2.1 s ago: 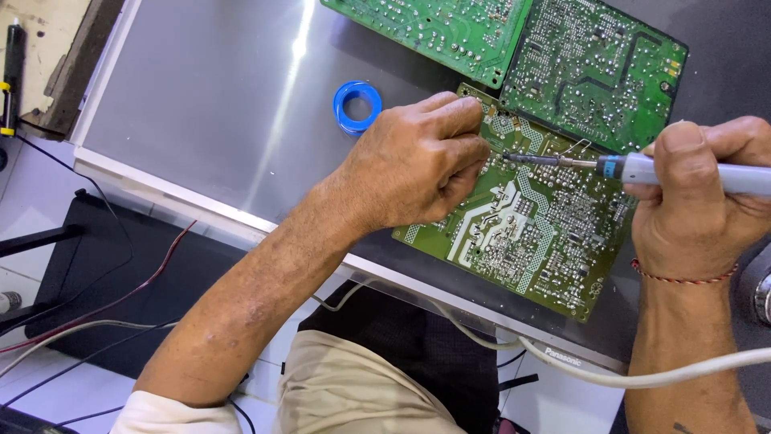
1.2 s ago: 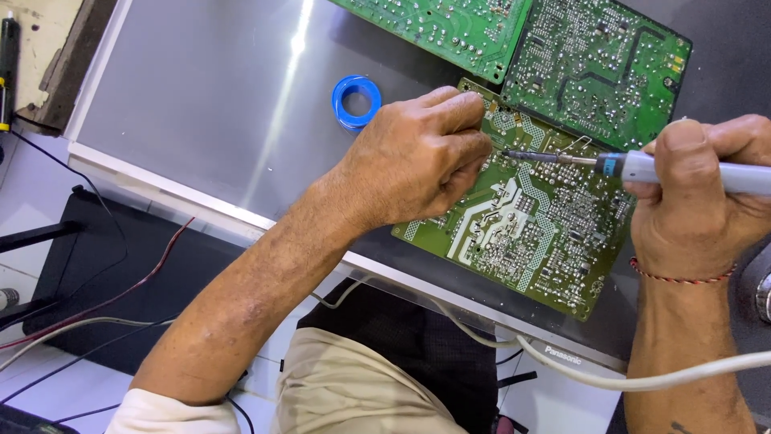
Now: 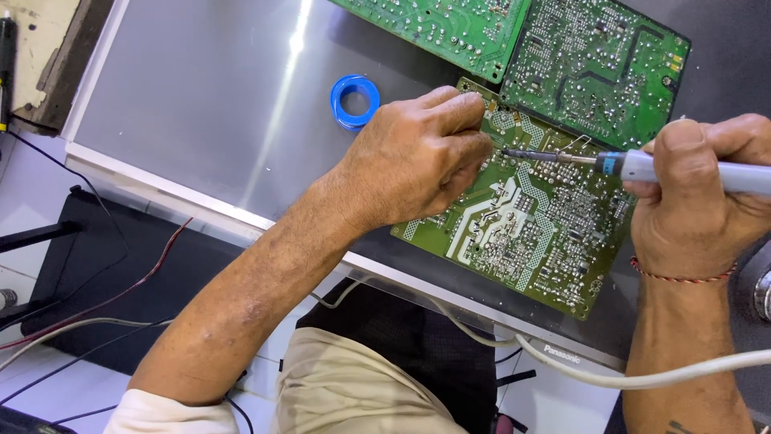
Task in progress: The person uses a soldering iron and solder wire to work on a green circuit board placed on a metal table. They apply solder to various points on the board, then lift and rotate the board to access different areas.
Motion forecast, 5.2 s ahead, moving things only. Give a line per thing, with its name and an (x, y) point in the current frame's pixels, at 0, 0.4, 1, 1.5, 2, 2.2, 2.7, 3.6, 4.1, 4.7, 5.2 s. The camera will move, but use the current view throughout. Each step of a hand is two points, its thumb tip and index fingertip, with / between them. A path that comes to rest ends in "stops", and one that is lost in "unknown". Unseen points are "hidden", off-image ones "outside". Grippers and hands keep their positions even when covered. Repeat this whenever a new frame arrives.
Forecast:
grey soldering iron with blue collar: (632, 166) (632, 165) (633, 167) (633, 168) (633, 167) (633, 168) (633, 168) (671, 139) (651, 135) (636, 162) (638, 166)
thin silver solder wire: (496, 148) (497, 148) (498, 149) (498, 149) (497, 149) (498, 151) (498, 151) (478, 78) (489, 85) (490, 117) (489, 86)
left hand: (477, 143)/(469, 157) (477, 143)/(463, 160) (461, 145)/(460, 163) (471, 143)/(465, 157) (470, 144)/(463, 159) (468, 143)/(466, 158) (464, 144)/(460, 161) (464, 88)/(459, 85) (470, 95)/(465, 95) (471, 120)/(472, 126) (493, 105)/(496, 106)
right hand: (680, 126)/(698, 155) (682, 126)/(699, 153) (683, 128)/(700, 154) (680, 128)/(698, 156) (686, 127)/(698, 155) (685, 127)/(703, 153) (683, 128)/(703, 159) (742, 111)/(712, 138) (723, 120)/(689, 128) (695, 127)/(686, 172) (703, 130)/(700, 171)

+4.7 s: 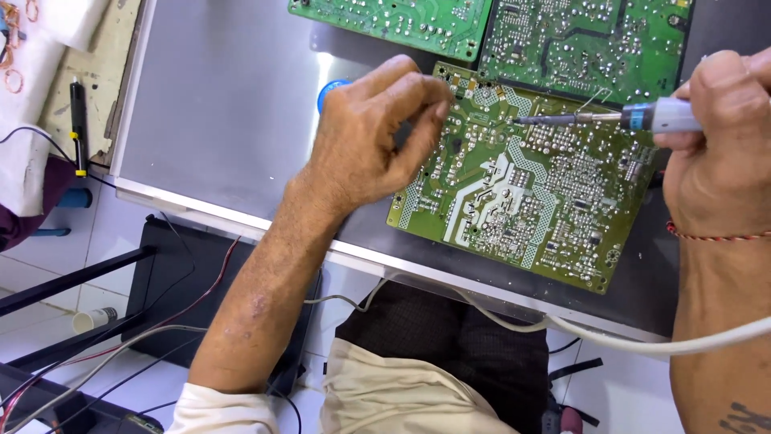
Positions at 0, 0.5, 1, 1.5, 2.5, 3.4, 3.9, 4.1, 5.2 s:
grey soldering iron with blue collar: (646, 117) (643, 122) (642, 141) (626, 145) (627, 149) (624, 148) (624, 149) (628, 150) (632, 149)
thin silver solder wire: (453, 98) (449, 68) (468, 93) (463, 94) (463, 96) (464, 96) (470, 100) stops
left hand: (432, 105)/(440, 110) (458, 85)/(458, 86) (483, 102)/(475, 101) (473, 103)/(469, 108) (465, 104)/(467, 112) (469, 103)/(467, 111) (473, 105)/(471, 111) stops
right hand: (709, 66)/(706, 119) (712, 69)/(716, 115) (697, 113)/(703, 141) (687, 109)/(703, 128) (682, 117)/(684, 165) (677, 117)/(682, 159) (680, 115)/(682, 163) (682, 119)/(678, 164) (688, 114)/(680, 160)

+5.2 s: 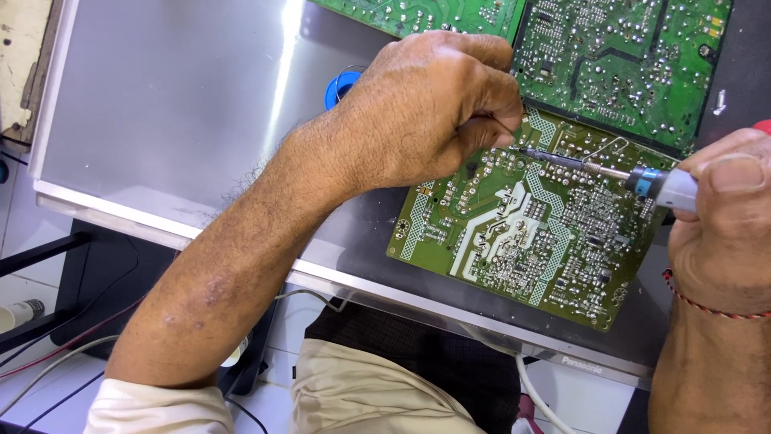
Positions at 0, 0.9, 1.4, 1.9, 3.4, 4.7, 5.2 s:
grey soldering iron with blue collar: (649, 183) (647, 182) (645, 180) (647, 182) (678, 159) (618, 177) (605, 185)
thin silver solder wire: (501, 124) (500, 121) (498, 123) (495, 119) (489, 96) (447, 115) (447, 122)
left hand: (497, 122)/(500, 138) (500, 125)/(494, 134) (497, 124)/(490, 135) (486, 119)/(488, 132) (490, 103)/(460, 103) (475, 135)/(446, 141) (469, 146)/(453, 152)
right hand: (716, 156)/(696, 200) (717, 161)/(692, 187) (719, 157)/(696, 186) (716, 153)/(691, 200) (769, 128)/(730, 152) (675, 158)/(663, 192) (656, 178)/(656, 192)

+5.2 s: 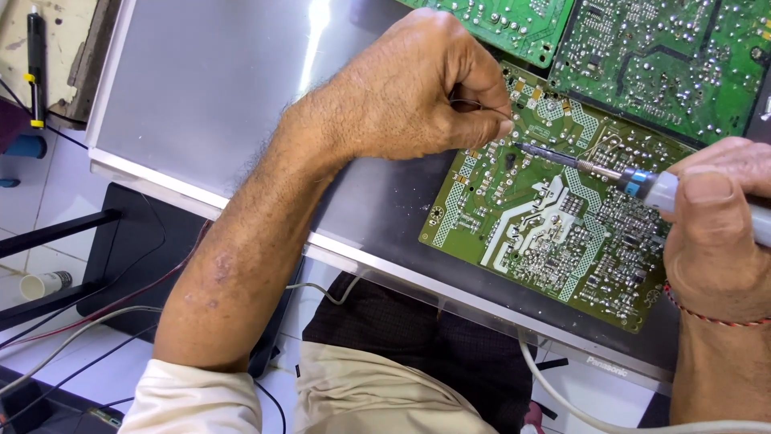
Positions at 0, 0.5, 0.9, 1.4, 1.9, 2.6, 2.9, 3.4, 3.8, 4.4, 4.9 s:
left hand: (512, 135)/(496, 140) (502, 128)/(485, 137) (501, 130)/(482, 139) (496, 130)/(480, 139) (495, 131)/(490, 137) (500, 136)/(489, 139) (496, 137)/(487, 137) (500, 136)/(487, 139) (499, 135)/(486, 140) (493, 136)/(480, 147) (507, 144)/(497, 144)
right hand: (699, 179)/(696, 194) (701, 177)/(692, 205) (701, 176)/(689, 209) (701, 174)/(693, 199) (714, 170)/(694, 210) (708, 175)/(692, 210) (709, 176)/(690, 212) (707, 173)/(693, 208) (708, 176)/(693, 209) (704, 183)/(693, 207) (706, 182)/(688, 201)

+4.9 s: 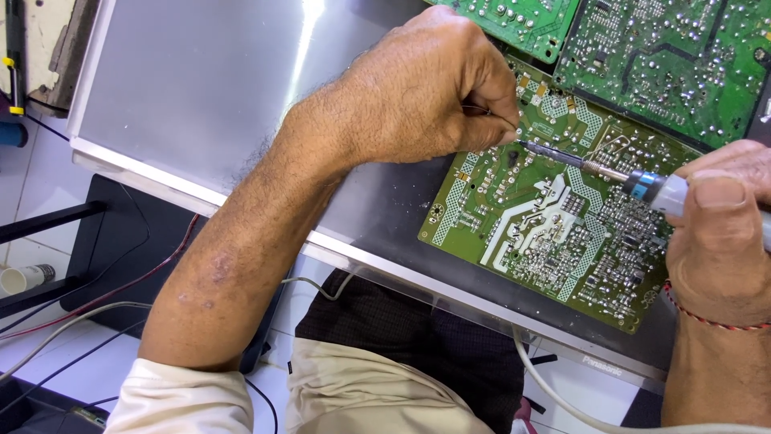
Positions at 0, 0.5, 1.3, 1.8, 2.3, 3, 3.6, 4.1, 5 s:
thin silver solder wire: (496, 116) (497, 114) (484, 94) (483, 97) (514, 99) (502, 103) stops
left hand: (512, 141)/(502, 140) (506, 133)/(496, 142) (474, 117)/(467, 125) (475, 117)/(459, 124) (511, 108)/(482, 122) (500, 115)/(482, 116) (506, 117)/(481, 115) stops
right hand: (708, 183)/(688, 202) (706, 186)/(688, 200) (710, 183)/(691, 207) (705, 182)/(691, 207) (735, 182)/(705, 194) (716, 178)/(701, 199) stops

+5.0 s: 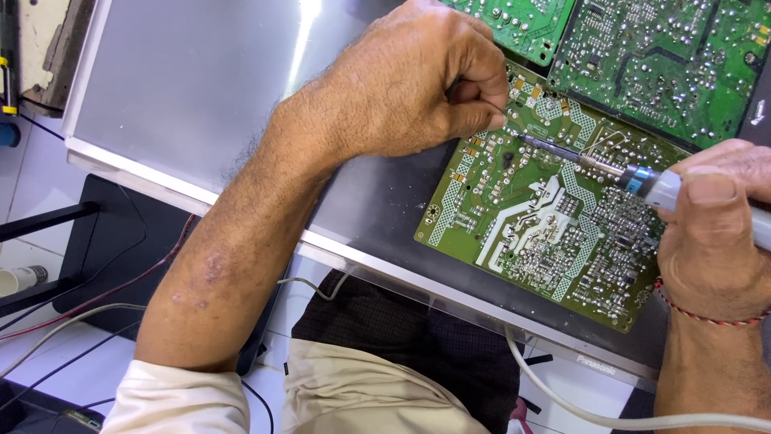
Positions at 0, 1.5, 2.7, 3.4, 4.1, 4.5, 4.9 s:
left hand: (498, 122)/(478, 120) (498, 122)/(486, 121) (499, 122)/(491, 123) (500, 123)/(490, 122) (499, 125)/(495, 126) (476, 116)/(486, 130) (484, 116)/(493, 129)

